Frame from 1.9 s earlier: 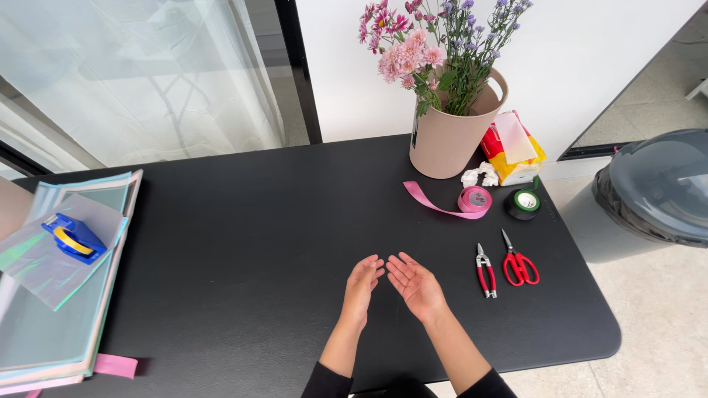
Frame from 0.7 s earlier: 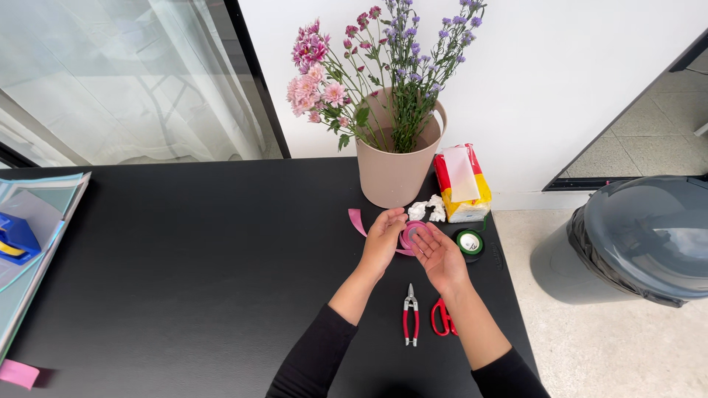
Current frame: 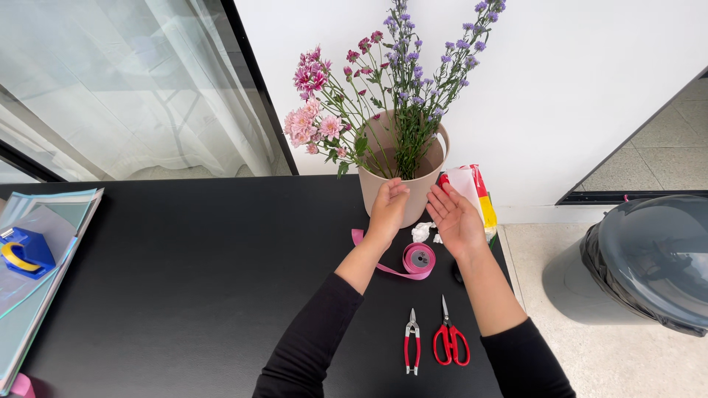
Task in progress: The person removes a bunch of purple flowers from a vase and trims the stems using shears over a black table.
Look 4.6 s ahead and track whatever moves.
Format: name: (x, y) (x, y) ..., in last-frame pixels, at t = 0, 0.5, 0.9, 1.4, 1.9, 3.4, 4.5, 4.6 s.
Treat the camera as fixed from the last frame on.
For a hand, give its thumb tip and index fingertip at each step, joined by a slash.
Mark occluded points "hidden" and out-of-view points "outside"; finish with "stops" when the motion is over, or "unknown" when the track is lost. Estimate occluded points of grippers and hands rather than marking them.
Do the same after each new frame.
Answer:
purple flower stem: (448, 86) (448, 86) (448, 86) (462, 81) (473, 87) (502, 104) (470, 108) (477, 124)
left hand: (407, 193)/(400, 181) (412, 153)/(399, 147) (421, 141)/(404, 139) (413, 135)/(397, 138) (424, 142)/(407, 147) (394, 157)/(384, 141) (416, 154)/(413, 145) (415, 158)/(414, 150)
right hand: (452, 193)/(445, 183) (434, 147)/(437, 143) (431, 133)/(446, 130) (423, 135)/(438, 132) (414, 126)/(443, 130) (430, 137)/(442, 136) (418, 153)/(419, 162) (402, 153)/(424, 162)

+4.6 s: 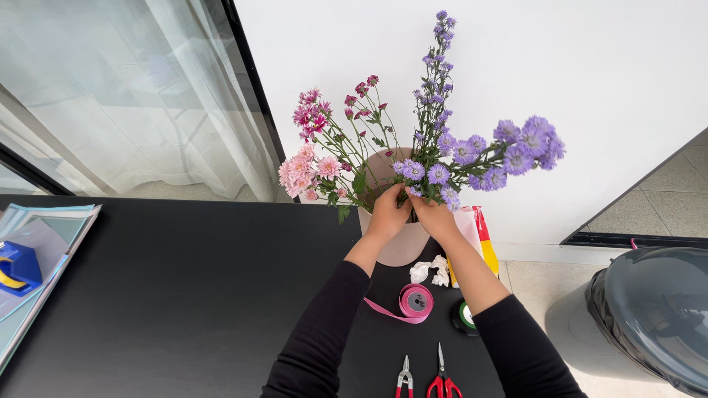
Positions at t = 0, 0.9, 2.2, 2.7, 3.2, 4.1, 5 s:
purple flower stem: (476, 166) (416, 238) outside outside outside (215, 346) (193, 342)
left hand: (411, 198)/(410, 189) (401, 276)/(375, 219) outside outside outside outside outside
right hand: (398, 193)/(420, 201) (385, 223)/(390, 207) outside outside outside (236, 356)/(229, 347) (215, 337)/(215, 339)

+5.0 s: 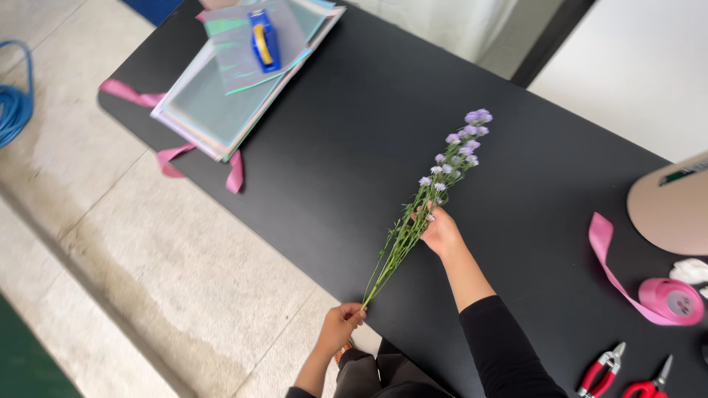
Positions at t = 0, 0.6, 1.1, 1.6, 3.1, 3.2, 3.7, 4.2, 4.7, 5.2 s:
purple flower stem: (428, 201) (327, 197) (309, 203) (315, 162) (441, 184) (442, 182) (438, 184) stops
red-handled pruning shears: (603, 370) (603, 370) (603, 370) (603, 370) (603, 370) (603, 370) (593, 364) (458, 291) (408, 276) (400, 270)
left hand: (362, 312)/(367, 309) (247, 359)/(209, 349) (215, 369)/(177, 355) (214, 365)/(170, 352) (382, 275)/(388, 272) (381, 273)/(386, 270) (371, 281)/(370, 270) (446, 310)/(444, 316) (403, 296)/(401, 301) (394, 288)/(395, 293)
right hand: (428, 202)/(427, 205) (303, 209)/(309, 205) (288, 218)/(295, 213) (289, 208)/(298, 191) (547, 317)/(561, 308) (568, 342)/(591, 339) (573, 361)/(620, 369) (451, 290)/(456, 276) (462, 265)/(438, 261) (440, 268)/(430, 255)

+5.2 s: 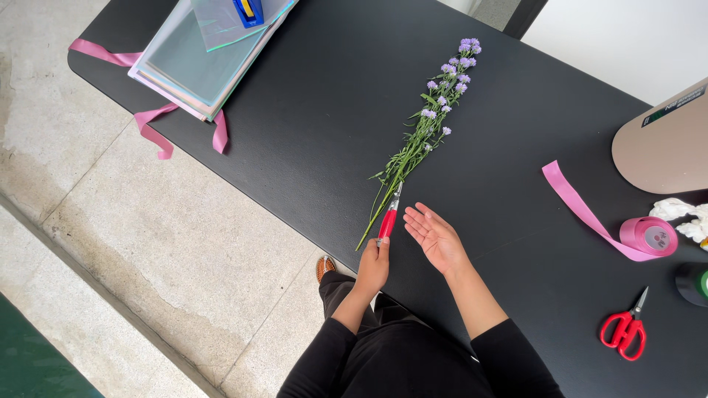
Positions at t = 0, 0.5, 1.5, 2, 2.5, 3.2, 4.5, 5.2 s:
purple flower stem: (426, 133) (426, 133) (426, 133) (426, 133) (423, 136) (400, 142) (387, 142) (385, 145)
red-handled pruning shears: (389, 218) (393, 217) (420, 226) (419, 234) (419, 246) (351, 239) (319, 229) (323, 228)
left hand: (384, 239)/(386, 246) (385, 238)/(387, 245) (412, 257)/(402, 251) (380, 262)/(367, 240) (358, 255)/(355, 252) (320, 247)/(317, 246) (310, 241)/(296, 235) (304, 248)/(291, 244)
right hand: (429, 213)/(418, 203) (417, 225)/(415, 207) (417, 198)/(413, 222) (409, 224)/(405, 227) (417, 235)/(406, 243) (345, 254)/(361, 252) (333, 238)/(341, 238) (329, 242)/(345, 239)

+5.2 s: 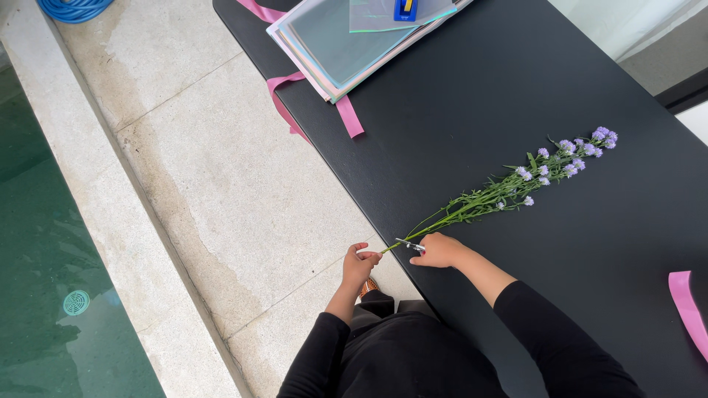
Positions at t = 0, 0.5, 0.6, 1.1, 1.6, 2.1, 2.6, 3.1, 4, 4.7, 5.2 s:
purple flower stem: (509, 188) (511, 190) (512, 190) (510, 191) (509, 190) (508, 188) (505, 189) (515, 195) (517, 192) (507, 197) (500, 209)
red-handled pruning shears: (421, 250) (417, 269) (416, 268) (411, 263) (407, 258) (405, 256) (408, 261) (431, 262) (431, 259) (438, 248) (486, 290)
small green stem offcut: hidden hidden hidden hidden hidden hidden hidden hidden hidden (414, 261) (469, 306)
left hand: (381, 256)/(366, 245) (384, 261)/(370, 244) (384, 261)/(368, 243) (381, 261)/(353, 244) (380, 258)/(350, 239) (379, 256)/(349, 235) (376, 257)/(345, 228) (397, 257)/(369, 195) (400, 256)/(369, 193) (399, 263)/(368, 201) (430, 299)/(405, 235)
right hand: (413, 261)/(429, 264) (407, 280)/(420, 281) (407, 280)/(421, 281) (409, 275)/(419, 275) (411, 267)/(419, 269) (408, 267)/(417, 268) (405, 273)/(420, 274) (425, 279)/(441, 282) (423, 267)/(442, 277) (420, 272)/(419, 261) (462, 306)/(468, 295)

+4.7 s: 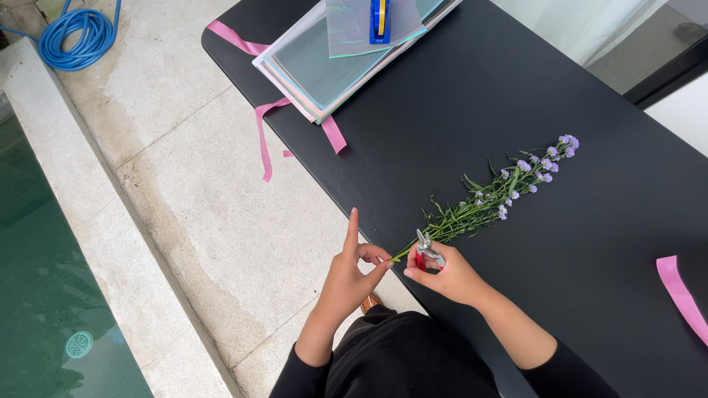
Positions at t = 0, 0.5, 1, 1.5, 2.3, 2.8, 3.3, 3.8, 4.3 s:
purple flower stem: (489, 199) (485, 211) (485, 211) (485, 213) (510, 199) (504, 199) (500, 198) (504, 203) (502, 207)
red-handled pruning shears: (427, 252) (477, 290) outside outside (485, 270) (491, 246) (488, 242) (531, 253) (547, 257)
small green stem offcut: (395, 261) (461, 306) hidden hidden outside stops
left hand: (389, 268)/(353, 211) (422, 302)/(392, 241) (390, 299)/(377, 277) (393, 261)/(388, 242) (422, 252)/(422, 252) (424, 255)/(425, 256) (433, 254)/(428, 253) (441, 246)/(449, 244) (443, 251)/(450, 249)
right hand: (412, 277)/(410, 267) (455, 307)/(460, 296) outside outside (467, 274)/(467, 271) (455, 246)/(466, 235) (454, 244)/(463, 232) (494, 257)/(502, 246) (503, 256)/(513, 249)

